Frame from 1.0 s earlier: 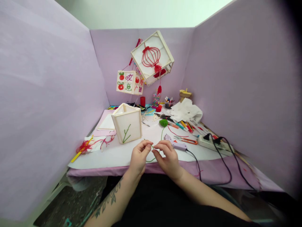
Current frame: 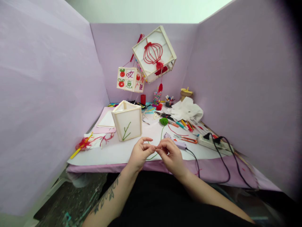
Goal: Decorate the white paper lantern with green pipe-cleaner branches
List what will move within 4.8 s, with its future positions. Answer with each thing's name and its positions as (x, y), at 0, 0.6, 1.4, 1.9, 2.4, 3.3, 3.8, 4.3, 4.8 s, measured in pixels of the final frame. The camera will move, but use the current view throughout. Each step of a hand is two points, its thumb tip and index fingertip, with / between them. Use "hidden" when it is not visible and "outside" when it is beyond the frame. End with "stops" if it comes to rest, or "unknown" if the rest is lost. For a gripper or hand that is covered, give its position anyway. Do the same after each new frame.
left hand: (156, 147)/(151, 141) (158, 152)/(149, 146) (158, 153)/(161, 149) (157, 152)/(161, 150) (157, 149)/(158, 153) (158, 151)/(158, 151) (159, 153)/(160, 150) stops

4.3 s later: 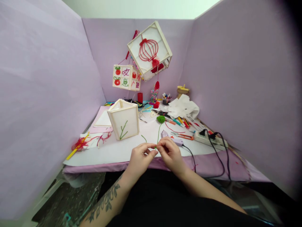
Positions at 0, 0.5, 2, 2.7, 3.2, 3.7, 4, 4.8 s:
short green pipe-cleaner piece: (156, 148) (156, 148) (155, 148) (148, 142) stops
lilac hot glue gun: (172, 138) (172, 138) (172, 138) (172, 138) (168, 138) (167, 136) (164, 138) (162, 139)
left hand: (156, 151)/(157, 147) (154, 150)/(157, 148) (153, 149)/(155, 150) (147, 143)/(148, 144) stops
right hand: (159, 146)/(159, 150) (159, 146)/(158, 149) (158, 146)/(157, 148) (180, 137)/(181, 139) (171, 142)/(170, 137) (172, 139)/(165, 141) (166, 141)/(162, 145) (163, 143)/(160, 148)

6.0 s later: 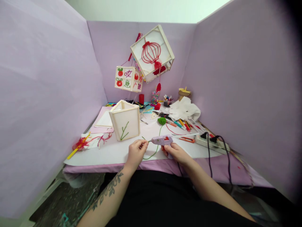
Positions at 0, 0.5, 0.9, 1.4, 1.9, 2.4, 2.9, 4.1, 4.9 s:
short green pipe-cleaner piece: (149, 141) (149, 142) (149, 141) (149, 141) (148, 141) (149, 141) (146, 143) (161, 160) (164, 163)
lilac hot glue gun: (163, 141) (163, 141) (163, 141) (163, 141) (163, 141) (163, 141) (171, 136) stops
left hand: (147, 143)/(148, 144) (147, 143)/(149, 144) (147, 143)/(148, 143) (147, 142)/(147, 143) (147, 142)/(147, 144) (147, 143)/(148, 144) (146, 141)/(145, 143) (159, 158)/(159, 166) (160, 162)/(160, 169)
right hand: (163, 145)/(164, 152) (163, 145)/(164, 152) (163, 145)/(165, 153) (163, 146)/(165, 153) (162, 146)/(165, 153) (162, 146)/(164, 153) (169, 141)/(167, 143) (163, 159)/(159, 156) (167, 164)/(160, 159)

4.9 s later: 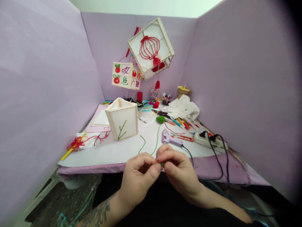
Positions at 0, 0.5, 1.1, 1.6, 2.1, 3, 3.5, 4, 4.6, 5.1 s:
short green pipe-cleaner piece: (162, 165) (157, 159) (159, 160) (161, 160) (160, 160) (162, 160) (161, 159) (159, 159) (164, 159) (163, 160)
left hand: (159, 164)/(159, 171) (155, 159)/(155, 165) (159, 160)/(159, 167) (161, 161)/(162, 161) (161, 160)/(161, 162) (161, 160)/(161, 162) (160, 158)/(160, 161) (158, 158)/(159, 161) (160, 157)/(163, 162) (159, 157)/(162, 163)
right hand: (166, 166)/(159, 161) (186, 153)/(161, 146) (161, 161)/(159, 159) (165, 159)/(164, 160) (162, 159)/(159, 158) (168, 156)/(169, 159) (168, 149)/(167, 154) (175, 162)/(175, 163) (174, 161)/(174, 161) (169, 153)/(169, 156)

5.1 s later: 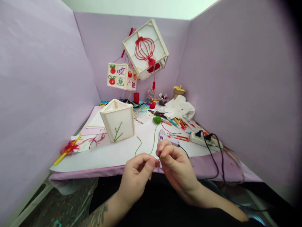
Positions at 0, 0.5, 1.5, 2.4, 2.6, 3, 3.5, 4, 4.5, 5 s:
short green pipe-cleaner piece: (159, 161) (158, 158) (153, 156) (155, 152) (154, 153) (156, 151) (152, 150) (151, 153) (145, 149) (146, 149)
left hand: (155, 159)/(158, 165) (155, 158)/(158, 159) (151, 155)/(151, 160) (141, 150)/(142, 156) (145, 151)/(145, 148) (144, 152)/(144, 158) (145, 155)/(147, 151) (148, 154)/(150, 156) (144, 147)/(143, 153) (144, 146)/(143, 152)
right hand: (164, 155)/(164, 158) (162, 159)/(164, 160) (164, 152)/(169, 154) (157, 151)/(158, 155) (157, 151)/(157, 154) (158, 150)/(159, 154) (156, 150)/(155, 152) (152, 154)/(153, 156) (157, 144)/(151, 144) (157, 146)/(161, 151)

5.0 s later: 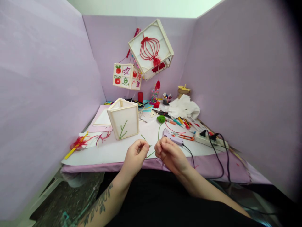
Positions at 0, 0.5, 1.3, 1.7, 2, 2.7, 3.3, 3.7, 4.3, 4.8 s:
short green pipe-cleaner piece: (151, 146) (157, 162) (161, 163) (161, 162) (159, 161) hidden hidden (160, 162) (162, 163) (157, 156)
left hand: (149, 143)/(147, 149) (151, 160)/(156, 162) (152, 164)/(161, 165) (154, 163)/(161, 164) (155, 161)/(160, 163) (156, 165)/(162, 166) (157, 165)/(163, 166) (155, 163)/(161, 165) (156, 163)/(162, 165) (152, 154)/(156, 156)
right hand: (162, 143)/(165, 148) (163, 149)/(162, 155) (162, 149)/(163, 154) (161, 148)/(163, 153) (162, 148)/(163, 152) (165, 153)/(166, 153) (165, 149)/(165, 152) (166, 147)/(165, 150) (164, 147)/(164, 151) (162, 145)/(162, 149)

